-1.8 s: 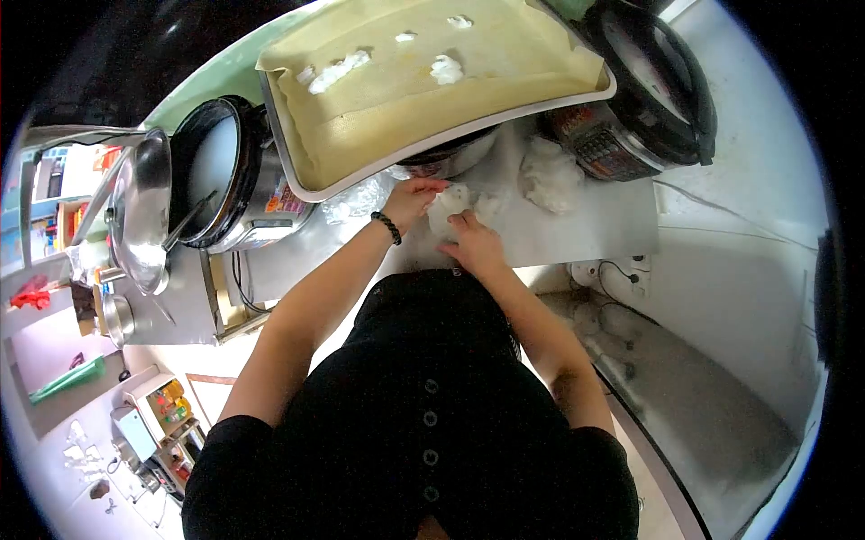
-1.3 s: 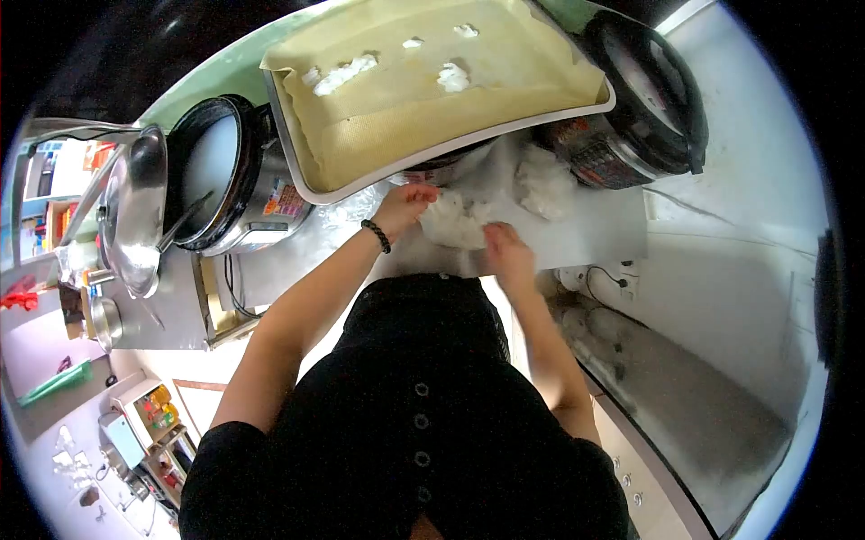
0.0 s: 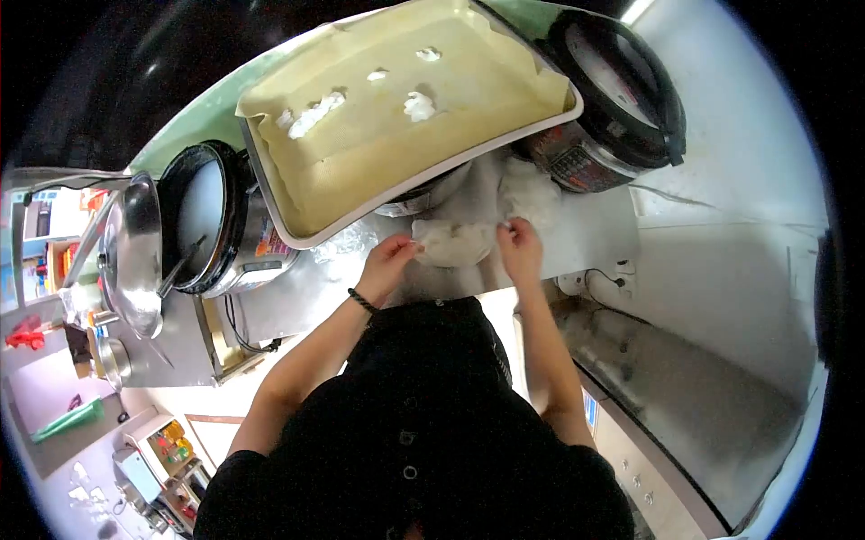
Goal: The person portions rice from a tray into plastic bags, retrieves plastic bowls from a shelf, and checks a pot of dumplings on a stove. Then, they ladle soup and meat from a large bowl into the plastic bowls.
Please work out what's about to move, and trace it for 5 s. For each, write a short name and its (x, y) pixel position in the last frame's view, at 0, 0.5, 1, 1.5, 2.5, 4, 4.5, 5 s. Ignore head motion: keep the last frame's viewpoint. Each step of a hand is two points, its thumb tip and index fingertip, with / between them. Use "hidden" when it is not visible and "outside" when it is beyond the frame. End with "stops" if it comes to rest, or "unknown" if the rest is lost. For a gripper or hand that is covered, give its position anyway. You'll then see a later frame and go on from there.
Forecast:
clear plastic bag of rice: (453, 243) (432, 242) (434, 242) (428, 246) (440, 248) stops
long clump of white rice: (316, 115) (316, 115) (300, 69) hidden hidden hidden hidden hidden
left hand: (417, 250)/(418, 247) (418, 256)/(420, 256) (422, 254)/(428, 250) (403, 244)/(419, 233) (417, 257)/(419, 237) (403, 258)/(399, 255) (405, 258)/(400, 252) (433, 258)/(435, 237)
right hand: (489, 233)/(498, 228) (391, 76)/(401, 85) (309, 88)/(304, 75) (438, 247)/(449, 237) (477, 242)/(486, 243) (533, 380)/(531, 367) (534, 340)/(544, 340) (463, 251)/(466, 243)

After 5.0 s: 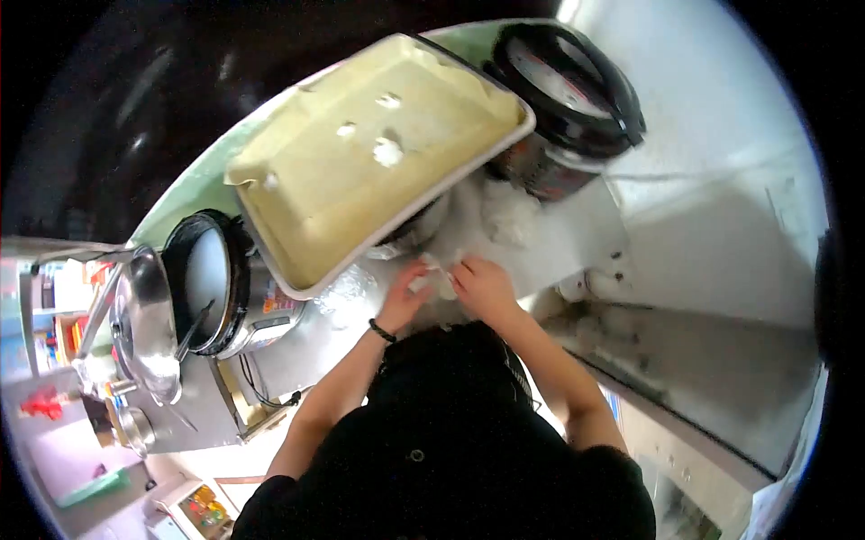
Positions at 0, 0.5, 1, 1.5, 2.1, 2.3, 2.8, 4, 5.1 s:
clear plastic bag of rice: (439, 279) (453, 288) (459, 292) (451, 287) (444, 271) (440, 269) (448, 273) (444, 281) (451, 285)
left hand: (429, 290)/(428, 271) (457, 289)/(453, 266) (460, 282)/(458, 275) (450, 266)/(449, 265) (436, 276)/(439, 266) (435, 275)/(434, 271) (415, 280)/(414, 279) (441, 293)/(441, 281) (499, 225)/(493, 217)
right hand: (455, 278)/(456, 270) (463, 268)/(459, 257) (465, 272)/(463, 261) (465, 274)/(464, 270) (454, 267)/(451, 266) (451, 265)/(453, 260) (494, 250)/(495, 250) (464, 289)/(466, 286) (523, 222)/(528, 214)

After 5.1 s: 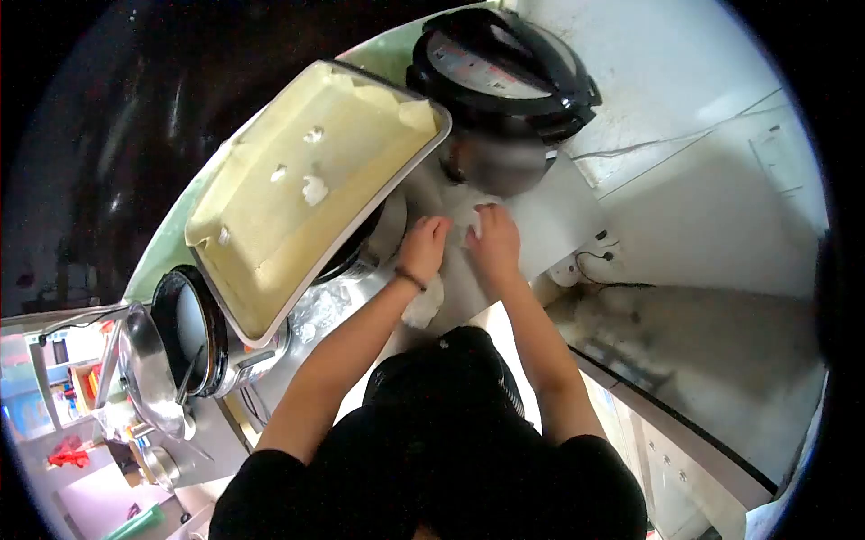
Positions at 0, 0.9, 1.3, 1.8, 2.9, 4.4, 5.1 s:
clear plastic bag of rice: (464, 220) (471, 273) (385, 331) (346, 347) hidden (359, 327) (365, 336)
round clump of white rice: (314, 190) (314, 190) (312, 191) (284, 165) hidden hidden hidden
left hand: (450, 235)/(444, 227) (428, 287)/(434, 270) (328, 447)/(308, 346) (277, 440)/(268, 363) (352, 352)/(344, 335) (328, 373)/(325, 375) (345, 336)/(344, 328)
right hand: (476, 227)/(480, 217) (533, 241)/(522, 222) (329, 190)/(320, 183) (275, 181)/(266, 171) (330, 366)/(324, 362) (358, 318)/(365, 315) (338, 336)/(340, 329)

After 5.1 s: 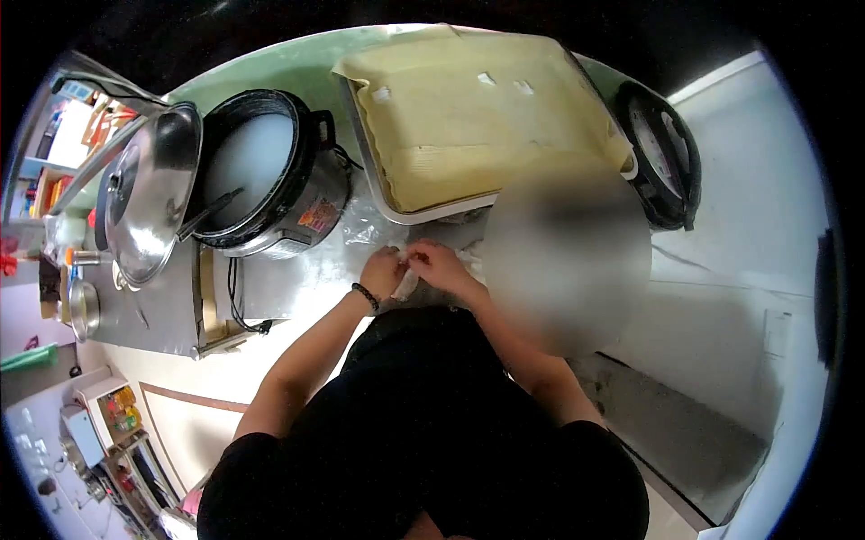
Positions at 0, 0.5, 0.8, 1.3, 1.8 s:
left hand: (405, 266)/(407, 257) (403, 259)/(403, 260) (407, 277)/(408, 268) (410, 265)/(413, 254) (394, 258)/(389, 255)
right hand: (410, 261)/(411, 256) (420, 283)/(423, 282) (427, 286)/(431, 288) (419, 261)/(416, 256) (410, 269)/(414, 263)

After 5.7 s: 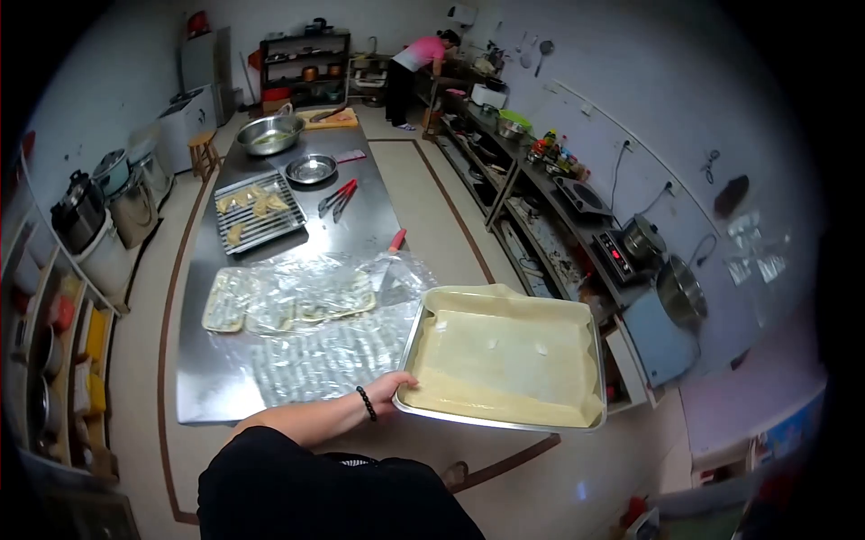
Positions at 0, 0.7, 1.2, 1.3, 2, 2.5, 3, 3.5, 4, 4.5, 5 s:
clear plastic bag of rice: hidden hidden hidden hidden hidden hidden hidden hidden (486, 165) (487, 222) (485, 309)
clear plastic bag of rice: hidden hidden hidden hidden hidden hidden hidden hidden (498, 166) (488, 217) (469, 295)
metal tray with yellow liner: (504, 358) (484, 237) (460, 180) (450, 169) (355, 142) (340, 163) (328, 163) (336, 136) stops
left hand: (426, 377)/(436, 378) (472, 269)/(471, 270) (468, 196)/(466, 198) (459, 183)/(455, 186) (348, 147)/(347, 152) (315, 158)/(312, 169) (300, 154)/(288, 160) (361, 161)/(352, 156) (367, 153)/(362, 147) (476, 247)/(468, 256) (585, 361)/(584, 359)
right hand: (505, 530)/(500, 536) (587, 366)/(587, 371) unknown

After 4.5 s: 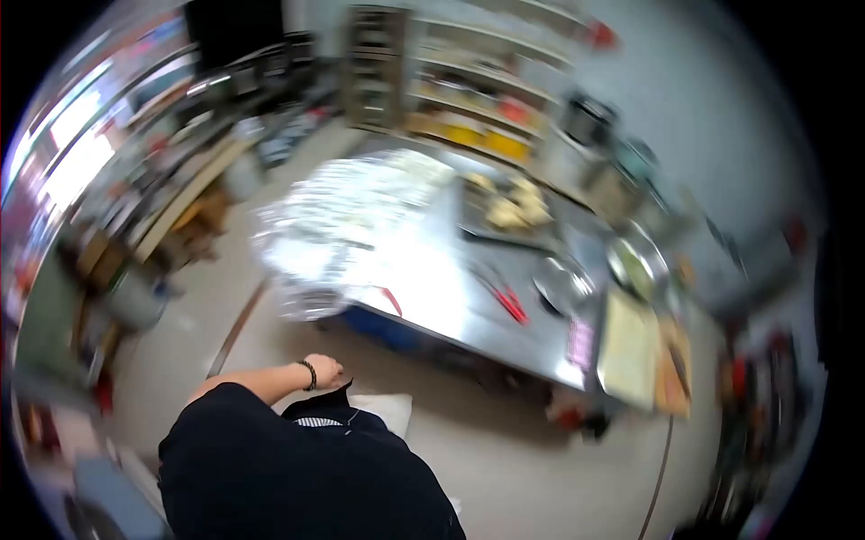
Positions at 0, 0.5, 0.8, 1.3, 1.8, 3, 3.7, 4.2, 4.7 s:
clear plastic bag of rice: (372, 462) (285, 358) (201, 266) (176, 151) (154, 154) hidden hidden hidden hidden
clear plastic bag of rice: (374, 461) (306, 348) (211, 248) (185, 147) (159, 152) hidden hidden hidden hidden
clear bag of plastic bowls: hidden hidden hidden hidden hidden (446, 6) (478, 11) stops
left hand: (337, 386)/(338, 374) (182, 429)/(186, 436) (153, 430)/(157, 437) (166, 306)/(169, 312) (175, 250)/(176, 256) (342, 74)/(339, 78) (478, 21)/(476, 21) (476, 2)/(476, 1) (470, 3)/outside
right hand: (451, 525)/(444, 528) (303, 356)/(304, 363) (216, 221)/(216, 227) (175, 137)/(179, 138) (152, 144)/(156, 146) (382, 105)/(388, 108) (474, 45)/(475, 46) (483, 10)/(482, 8) (480, 15)/(480, 14)

